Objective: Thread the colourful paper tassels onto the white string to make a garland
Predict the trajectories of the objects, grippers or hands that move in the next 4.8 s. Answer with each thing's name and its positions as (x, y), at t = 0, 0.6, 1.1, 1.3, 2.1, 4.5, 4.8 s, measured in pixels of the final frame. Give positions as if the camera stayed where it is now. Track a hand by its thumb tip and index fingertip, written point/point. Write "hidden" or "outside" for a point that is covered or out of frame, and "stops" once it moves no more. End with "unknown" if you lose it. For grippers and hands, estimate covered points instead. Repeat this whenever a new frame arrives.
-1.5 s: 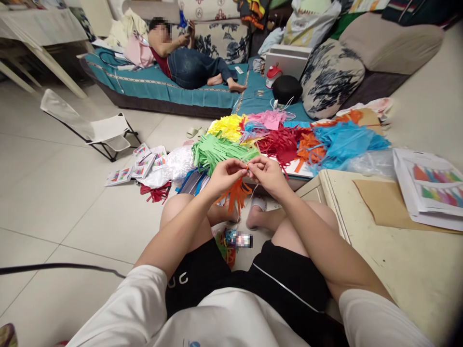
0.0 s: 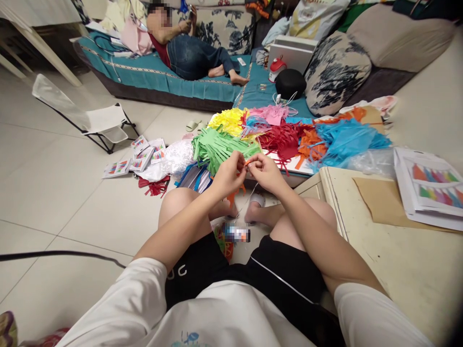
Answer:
orange paper tassel: (233, 195) (243, 187) (240, 193) (237, 193) (238, 192) (227, 246) hidden
white string: (255, 187) (255, 186) (254, 185) (254, 185) (253, 187) (203, 135) (240, 186)
left hand: (248, 172)/(244, 164) (252, 169)/(250, 161) (251, 166)/(247, 167) (248, 159)/(242, 162) (244, 154)/(237, 158) unknown
right hand: (246, 167)/(248, 164) (248, 164)/(250, 161) (243, 169)/(252, 165) (244, 168)/(251, 164) (243, 167)/(248, 166) (218, 221)/(216, 220) (237, 174)/(228, 165)

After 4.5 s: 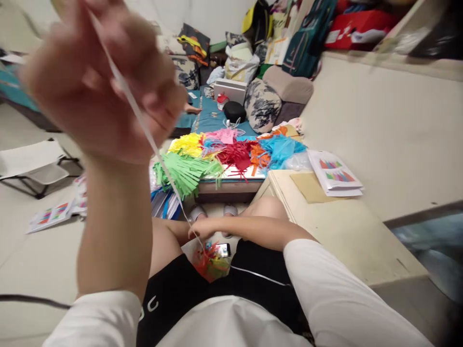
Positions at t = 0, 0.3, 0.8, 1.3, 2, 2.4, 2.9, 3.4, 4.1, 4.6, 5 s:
blue paper tassel: hidden hidden hidden hidden (203, 139) (200, 111) (185, 182) (195, 200) (199, 194) (198, 194) (204, 195)
white string: (161, 159) (198, 195) (207, 194) (209, 188) (214, 182) (222, 180) (218, 190) (212, 194) stops
right hand: (190, 239)/(188, 239) (197, 187)/(188, 181) (200, 167)/(203, 175) (213, 158)/(214, 168) (217, 153)/(217, 164) (223, 148)/(225, 154) (217, 153)/(221, 158) (205, 160)/(212, 165) (201, 166)/(207, 170) stops

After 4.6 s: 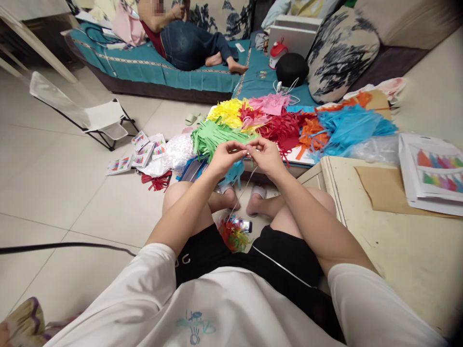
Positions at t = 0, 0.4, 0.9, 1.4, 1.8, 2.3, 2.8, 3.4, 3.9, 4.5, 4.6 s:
blue paper tassel: (234, 173) (241, 174) (241, 174) (242, 176) (236, 179) (230, 183) (234, 178) (236, 175) (238, 175) (239, 178) (238, 180)
right hand: (242, 145)/(246, 147) (243, 144)/(249, 147) (242, 145)/(249, 147) (242, 145)/(248, 147) (242, 144)/(248, 148) (238, 146)/(245, 150) (241, 148)/(246, 151) (240, 152)/(246, 146) (244, 153)/(248, 152) (240, 156)/(249, 152) (242, 157)/(249, 153)

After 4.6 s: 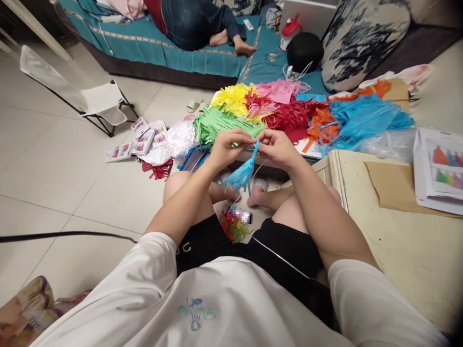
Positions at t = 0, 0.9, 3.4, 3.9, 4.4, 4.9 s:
white string: (257, 171) (252, 171) hidden hidden hidden (251, 155)
left hand: (256, 144)/(256, 143) (244, 120)/(236, 127) unknown

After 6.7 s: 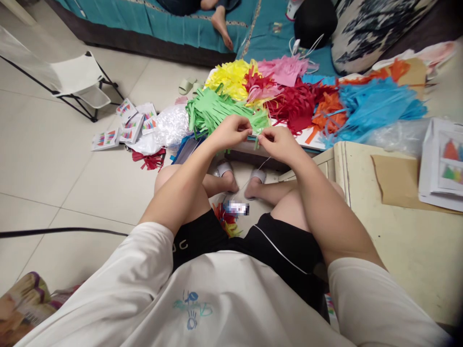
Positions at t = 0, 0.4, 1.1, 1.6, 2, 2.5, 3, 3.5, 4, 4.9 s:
white string: (263, 163) (264, 163) (264, 161) (245, 160) (247, 159) (252, 161) (251, 161) (251, 161) (251, 163) (247, 160)
left hand: (251, 134)/(249, 136) (252, 132)/(247, 134) (252, 129)/(246, 128) (250, 140)/(247, 140) (249, 139)/(248, 140) (249, 138)/(248, 138) (249, 137)/(248, 137) (250, 115)/(245, 117) (244, 126)/(241, 128) (248, 142)/(245, 141)
right hand: (257, 138)/(262, 146) (258, 137)/(262, 146) (256, 136)/(262, 146) (247, 140)/(250, 140) (246, 142)/(251, 142) (246, 142)/(253, 141) (246, 139)/(253, 144) (247, 142)/(252, 145) (249, 152)/(252, 154) (245, 144)/(251, 147)

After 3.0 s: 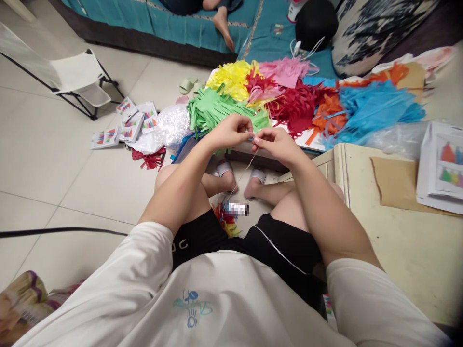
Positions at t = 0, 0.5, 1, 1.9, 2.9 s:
white string: (252, 161) (252, 161) (252, 163) (248, 161) (273, 148)
left hand: (250, 137)/(249, 137) (252, 115)/(247, 118) (246, 127)/(243, 128) (249, 142)/(247, 141) (268, 176)/(254, 177)
right hand: (248, 139)/(254, 144) (248, 142)/(253, 146) (250, 152)/(253, 155) (247, 144)/(252, 147) (324, 86)/(298, 102)

